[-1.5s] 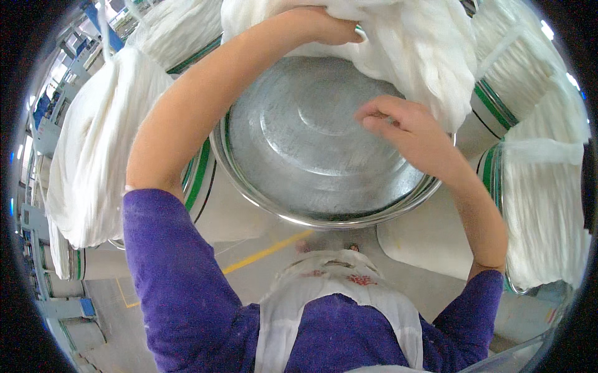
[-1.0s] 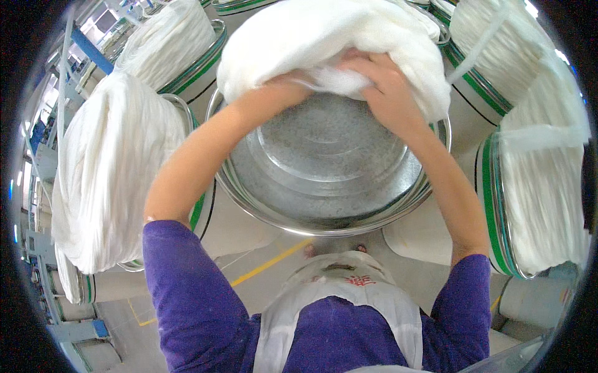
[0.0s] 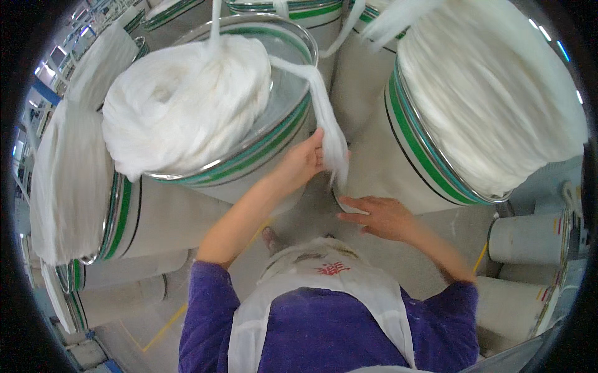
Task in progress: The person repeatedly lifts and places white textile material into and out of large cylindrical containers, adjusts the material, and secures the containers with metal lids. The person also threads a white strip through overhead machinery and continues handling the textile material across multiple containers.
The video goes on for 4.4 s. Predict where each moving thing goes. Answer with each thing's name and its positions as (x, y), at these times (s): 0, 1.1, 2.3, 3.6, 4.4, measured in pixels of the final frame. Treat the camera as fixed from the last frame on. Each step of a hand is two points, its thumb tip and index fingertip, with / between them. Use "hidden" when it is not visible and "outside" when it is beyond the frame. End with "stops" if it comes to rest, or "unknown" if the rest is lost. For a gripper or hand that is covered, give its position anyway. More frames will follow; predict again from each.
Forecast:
left hand: (322, 134)/(340, 141) (339, 123)/(356, 132) (271, 117)/(281, 97) (291, 129)/(305, 116) (280, 124)/(285, 100)
right hand: (364, 216)/(342, 200) (353, 211)/(349, 213) (305, 219)/(280, 196) (294, 259)/(293, 257) (247, 269)/(240, 267)

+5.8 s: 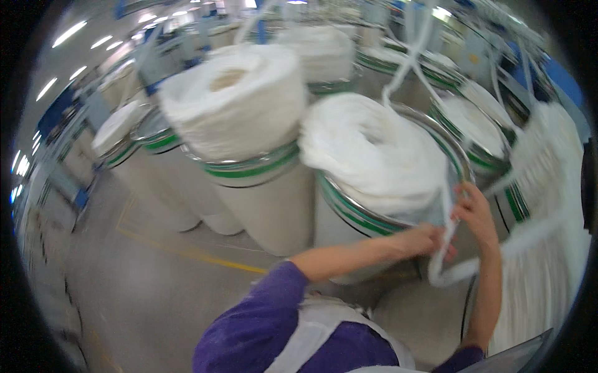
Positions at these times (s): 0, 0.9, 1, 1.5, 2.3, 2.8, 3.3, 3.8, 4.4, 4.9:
coil of white cotton sliver: (372, 151) (372, 151) (372, 151) (372, 151) (363, 163) (375, 146) (375, 153) (501, 85) hidden hidden
green-striped can with metal top plate: (374, 219) (374, 219) (374, 219) (374, 219) (374, 219) (374, 219) (374, 219) (374, 219) (382, 211) (343, 239)
green-striped can heaped with sliver: (472, 308) (472, 308) (472, 308) (472, 308) (472, 308) (472, 308) (472, 308) (472, 308) (491, 333) (476, 317)
thin wooden stick: hidden (472, 194) (469, 206) (452, 243) hidden hidden hidden hidden hidden hidden
left hand: (443, 247)/(452, 241) (447, 251)/(455, 245) (445, 250)/(453, 243) (385, 264)/(395, 255) (334, 220)/(321, 222) (380, 152)/(381, 148) (361, 146)/(367, 141) (472, 78)/(477, 72) (408, 275)/(422, 248) (297, 312)/(318, 302)
right hand: (451, 212)/(456, 189) (462, 212)/(467, 187) (465, 212)/(467, 193) (455, 247)/(451, 239) (352, 241)/(358, 248) (353, 210)/(354, 211) (403, 184)/(410, 169) (558, 133)/(562, 103) (495, 369)/(501, 364) (485, 267)/(487, 267)

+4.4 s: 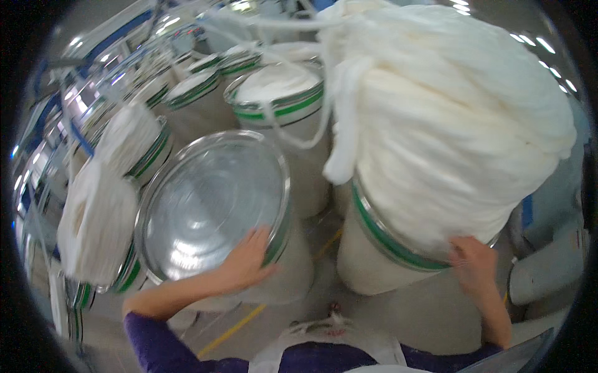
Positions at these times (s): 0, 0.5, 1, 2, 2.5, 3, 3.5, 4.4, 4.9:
green-striped can with metal top plate: (229, 219) (225, 261) (218, 313) (178, 360) stops
green-striped can heaped with sliver: (411, 228) (404, 217) (422, 244) (334, 256) (262, 235) (235, 206) stops
green-striped can heaped with sliver: (370, 114) (370, 114) (370, 114) (370, 114) (370, 114) (382, 123) (382, 127) (387, 119) (393, 102)
green-striped can with metal top plate: (290, 126) (290, 126) (290, 126) (290, 126) (290, 126) (290, 126) (299, 128) (335, 127) (337, 135)
left hand: (272, 252)/(267, 222) (229, 337)/(231, 321) (165, 315)/(163, 300) (327, 297)/(324, 294) (278, 246)/(267, 240) (330, 201)/(325, 195) (255, 122)/(250, 114) (357, 102)/(349, 104) (369, 122)/(365, 124)
right hand: (461, 247)/(462, 238) (356, 182)/(360, 180) (384, 270)/(390, 260) (391, 241)/(380, 232) (351, 195)/(342, 185) (391, 109)/(391, 107) (389, 119)/(396, 114) (411, 104)/(414, 99) (396, 78)/(388, 79)

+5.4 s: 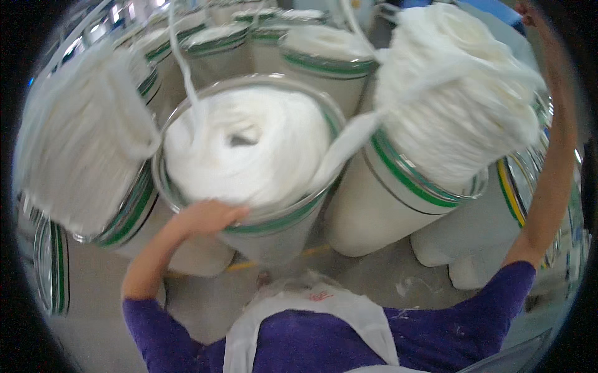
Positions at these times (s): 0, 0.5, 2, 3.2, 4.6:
green-striped can heaped with sliver: (406, 177) (406, 177) (406, 177) (411, 174) (321, 138)
green-striped can with metal top plate: (257, 200) (263, 179) (263, 179) (232, 235) (259, 350)
coil of white cotton sliver: (248, 145) (238, 128) (453, 36) (459, 39) (459, 39)
left hand: (248, 214)/(233, 223) (252, 160)/(249, 148) (386, 17)/(382, 13) (189, 339)/(197, 323) (283, 228)/(285, 188)

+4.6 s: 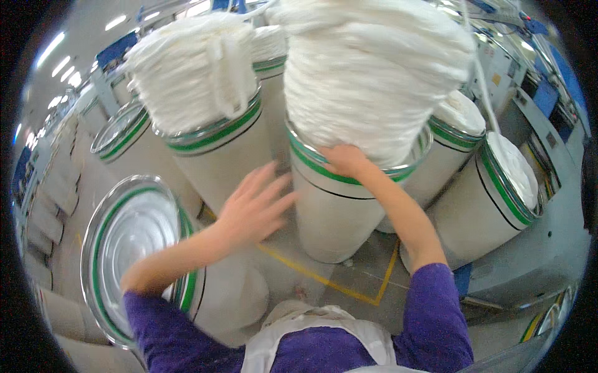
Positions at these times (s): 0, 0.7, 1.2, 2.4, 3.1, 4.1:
green-striped can with metal top plate: (142, 157) (142, 157) (142, 157) (132, 140) (115, 138) (107, 122)
green-striped can heaped with sliver: (348, 173) (323, 94) (273, 96) hidden hidden hidden
green-striped can with metal top plate: (173, 270) (169, 225) (132, 232) (82, 163) (80, 154) (86, 129)
left hand: (276, 224)/(294, 194) (182, 279)/(169, 274) (155, 247)/(146, 250) (97, 187)/(90, 181) (83, 165)/(81, 167) (89, 141)/(87, 142)
right hand: (324, 165)/(322, 151) (321, 129)/(319, 116) (205, 254)/(207, 259) (125, 130)/(123, 123) (108, 143)/(110, 140) (98, 137)/(97, 135)

